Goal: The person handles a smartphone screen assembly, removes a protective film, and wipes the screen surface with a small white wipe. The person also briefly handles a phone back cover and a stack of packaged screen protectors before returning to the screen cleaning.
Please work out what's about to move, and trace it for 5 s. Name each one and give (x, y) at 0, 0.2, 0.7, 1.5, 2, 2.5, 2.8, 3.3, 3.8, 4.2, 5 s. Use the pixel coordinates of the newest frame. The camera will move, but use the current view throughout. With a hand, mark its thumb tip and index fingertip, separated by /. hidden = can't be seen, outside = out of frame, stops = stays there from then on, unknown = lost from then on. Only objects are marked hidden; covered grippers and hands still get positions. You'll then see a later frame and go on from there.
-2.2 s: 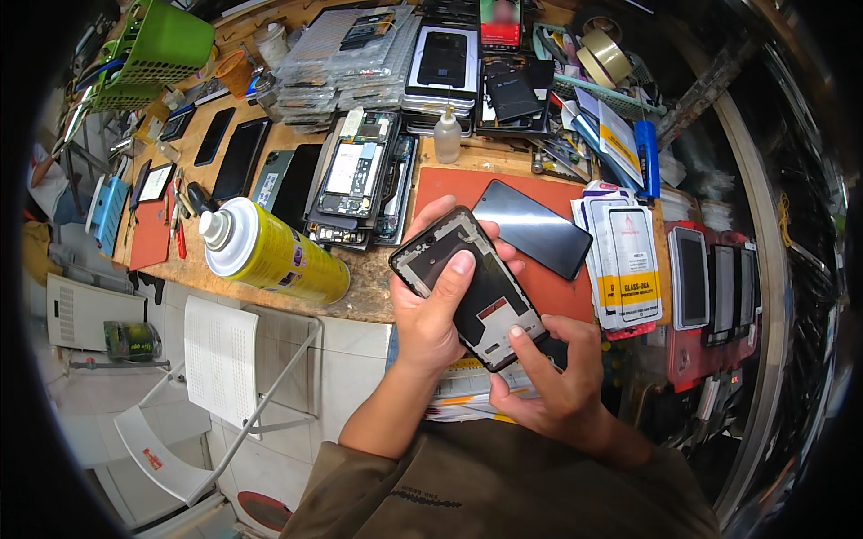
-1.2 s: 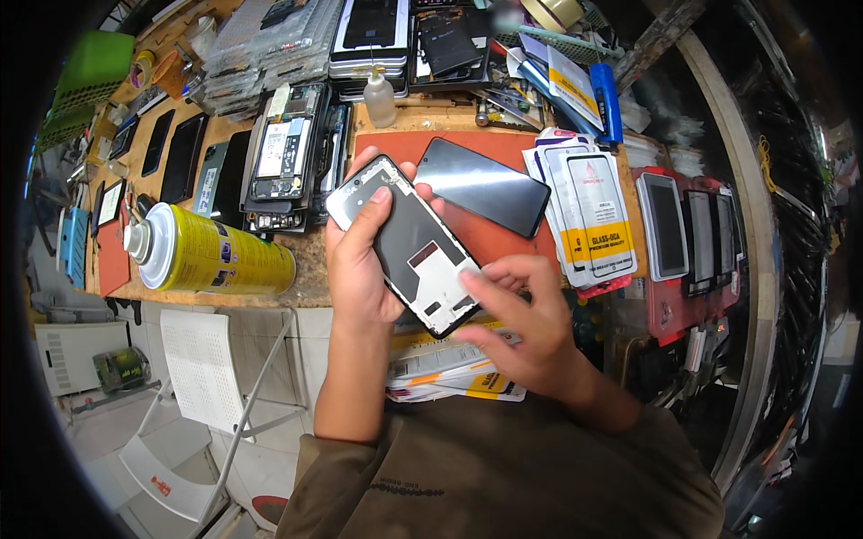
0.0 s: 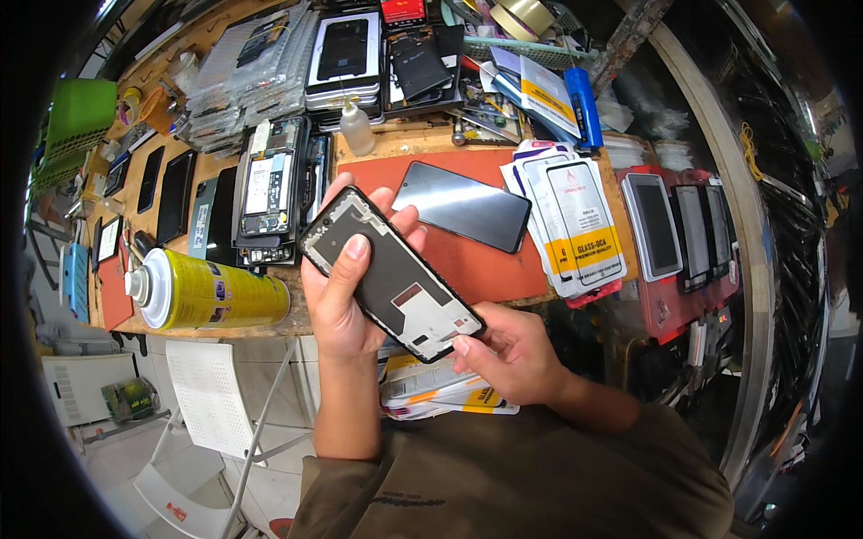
black and silver phone frame: (392, 275) (389, 276) (383, 286) (393, 273) (411, 272) stops
waste basket with blue liner: hidden hidden hidden hidden hidden (270, 291) (281, 281) (303, 346) (299, 387) stops
white paper sheet: hidden hidden hidden hidden hidden hidden hidden (280, 346) (293, 401) (326, 427) (304, 424)
small white printed packet: hidden hidden hidden hidden hidden hidden hidden (241, 397) (241, 397) (241, 397) (304, 392)
left hand: (358, 238)/(344, 180) (360, 242)/(345, 181) (368, 253)/(350, 195) (364, 227)/(348, 195) (261, 364)/(247, 358) (258, 296)/(249, 300) (271, 276)/(277, 283) (299, 409)/(299, 406) (300, 459)/(298, 452) (306, 463)/(301, 454) (314, 464)/(306, 454)
right hand: (457, 344)/(444, 334) (459, 346)/(447, 334) (465, 345)/(451, 334) (465, 325)/(451, 325) (475, 307)/(482, 266) (506, 323)/(511, 283) (468, 356)/(465, 326) (376, 385)/(352, 372) (315, 383)/(315, 380) (331, 400)/(324, 394) (287, 362)/(292, 358)

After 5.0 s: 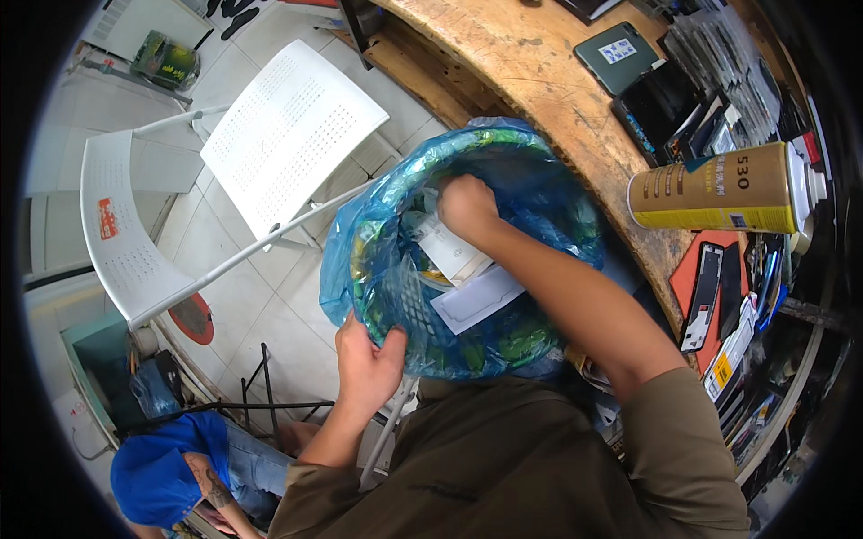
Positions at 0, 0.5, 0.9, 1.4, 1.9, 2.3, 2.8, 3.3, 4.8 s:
waste basket with blue liner: (465, 249) (468, 245) (446, 181) hidden hidden hidden hidden hidden hidden
white and yellow glass sleeve: (774, 286) (774, 286) (774, 286) (774, 286) (775, 304) (775, 324) (742, 243) (722, 247) (707, 349)
clear glass panel with black border: hidden hidden hidden hidden hidden hidden (720, 284) (723, 278) (768, 369)
left hand: (393, 329)/(390, 310) (390, 318)/(387, 301) (396, 202)/(392, 197) (472, 86)/(467, 84) (491, 159)/(479, 148) (730, 324)/(734, 292) (758, 248)/(759, 219) (743, 247)/(734, 233) (720, 338)/(725, 317)
right hand: (438, 196)/(442, 196) (503, 291)/(498, 273) (616, 336)/(621, 322) (689, 376)/(691, 380) (779, 305)/(787, 302) (774, 358)/(778, 349) (706, 314)/(736, 295) (733, 294)/(732, 293) (784, 358)/(786, 347)

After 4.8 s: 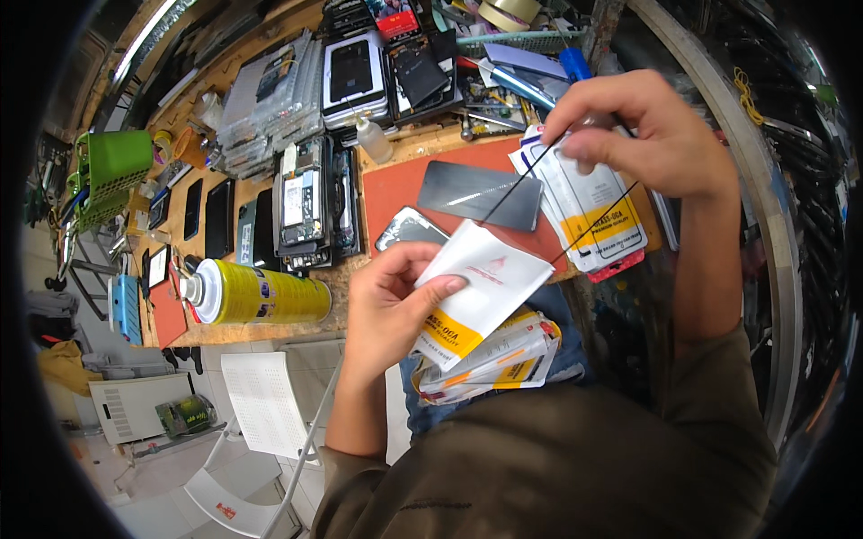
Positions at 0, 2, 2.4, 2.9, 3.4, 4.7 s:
stack of packaged screen glass: (589, 209) (554, 355) hidden hidden hidden hidden
yellow pack of screen glass packets: (492, 361) (487, 346) (474, 360) (469, 355) stops
left hand: (459, 280)/(448, 255) (493, 400)/(494, 361) (406, 437)/(417, 404) (426, 379)/(420, 363) (436, 320)/(426, 290) (386, 221)/(378, 229)
right hand: (563, 152)/(548, 143) (580, 330)/(590, 281) (511, 373)/(489, 360) (483, 390)/(477, 345) (475, 330)/(485, 261) (473, 330)/(489, 258)

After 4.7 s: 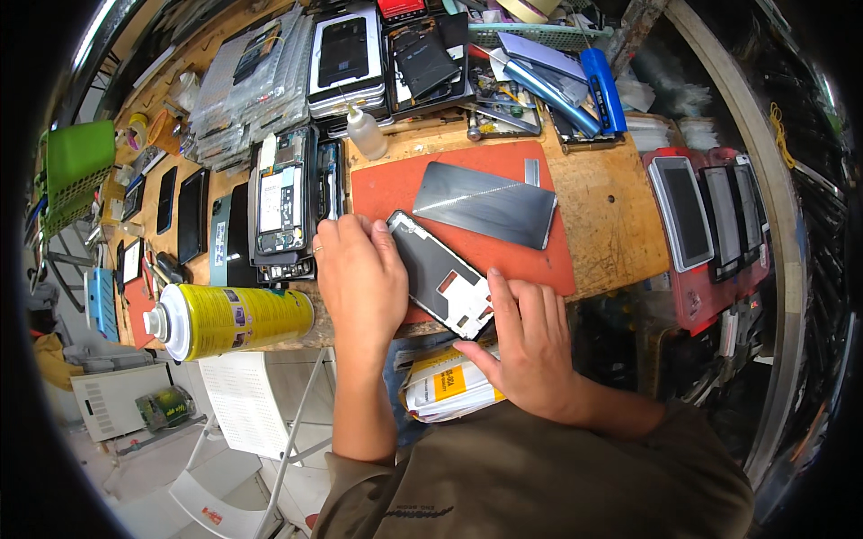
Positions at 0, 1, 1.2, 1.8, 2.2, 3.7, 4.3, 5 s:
phone screen assembly with orange flex cable: (484, 205) (484, 205) (484, 205) (434, 282) (420, 279) (425, 286) (435, 282) (423, 265)
clear glass panel with black border: hidden (380, 291) (397, 279) (382, 247) hidden hidden hidden hidden
left hand: (377, 227)/(367, 235) (281, 253)/(335, 211) (294, 246)/(352, 188) (287, 255)/(356, 178) (291, 256)/(347, 187) (365, 268)/(338, 191) (379, 256)/(340, 185) (364, 213)/(352, 176)
right hand: (469, 350)/(493, 276) (512, 260)/(517, 188) (526, 249)/(523, 184) (517, 287)/(452, 304) (485, 356)/(496, 287) (485, 348)/(476, 315) (492, 344)/(480, 313) (473, 347)/(547, 257)

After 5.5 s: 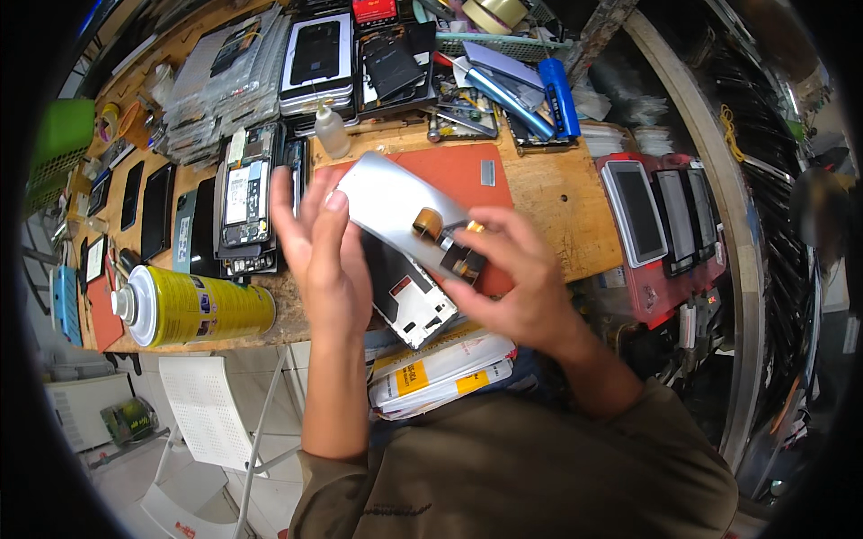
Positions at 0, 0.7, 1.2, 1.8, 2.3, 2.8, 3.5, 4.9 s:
phone screen assembly with orange flex cable: (411, 218) (451, 213) (451, 213) (451, 213) (451, 213) (451, 213) (440, 217) (440, 214)
yellow pack of screen glass packets: (441, 373) (434, 369) (412, 445) hidden hidden hidden hidden hidden
left hand: (335, 203)/(289, 173) (419, 400)/(373, 357) (370, 425)/(332, 355) (597, 434)/(617, 424) (588, 413)/(603, 401) (247, 394)/(160, 417) (326, 357)/(307, 338) (383, 346)/(414, 298)
right hand: (459, 291)/(462, 241) (492, 372)/(478, 321) (468, 507)/(513, 448) unknown

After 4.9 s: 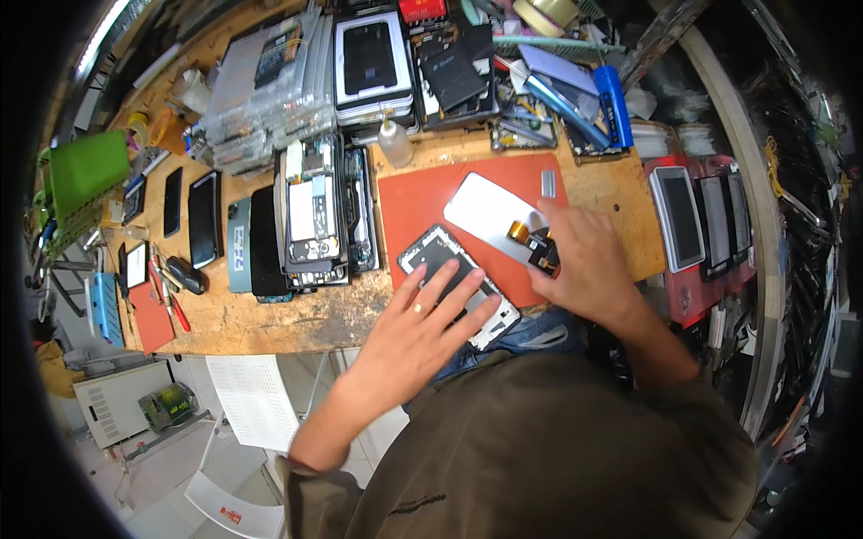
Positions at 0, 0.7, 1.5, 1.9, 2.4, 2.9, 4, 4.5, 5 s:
black and silver phone frame: (458, 287) (485, 64) (474, 61) stops
phone screen assembly with orange flex cable: (502, 222) (498, 227) (501, 233) (507, 234) (507, 238) (502, 235) (460, 222) (471, 226) (457, 202)
left hand: (446, 345)/(479, 304) (454, 90)/(510, 38) (464, 217)/(440, 207) (463, 232)/(450, 210) (455, 251)/(436, 230) (452, 249)/(428, 223) (448, 230)/(430, 208) (432, 220)/(431, 205) (445, 209)/(432, 185)
right hand: (541, 268)/(544, 205) (532, 276)/(538, 220) (537, 280)/(548, 215) (541, 288)/(548, 241) (547, 283)/(552, 245) (546, 282)/(550, 244) (508, 289)/(517, 235) (491, 280)/(554, 196) (506, 275)/(510, 221)

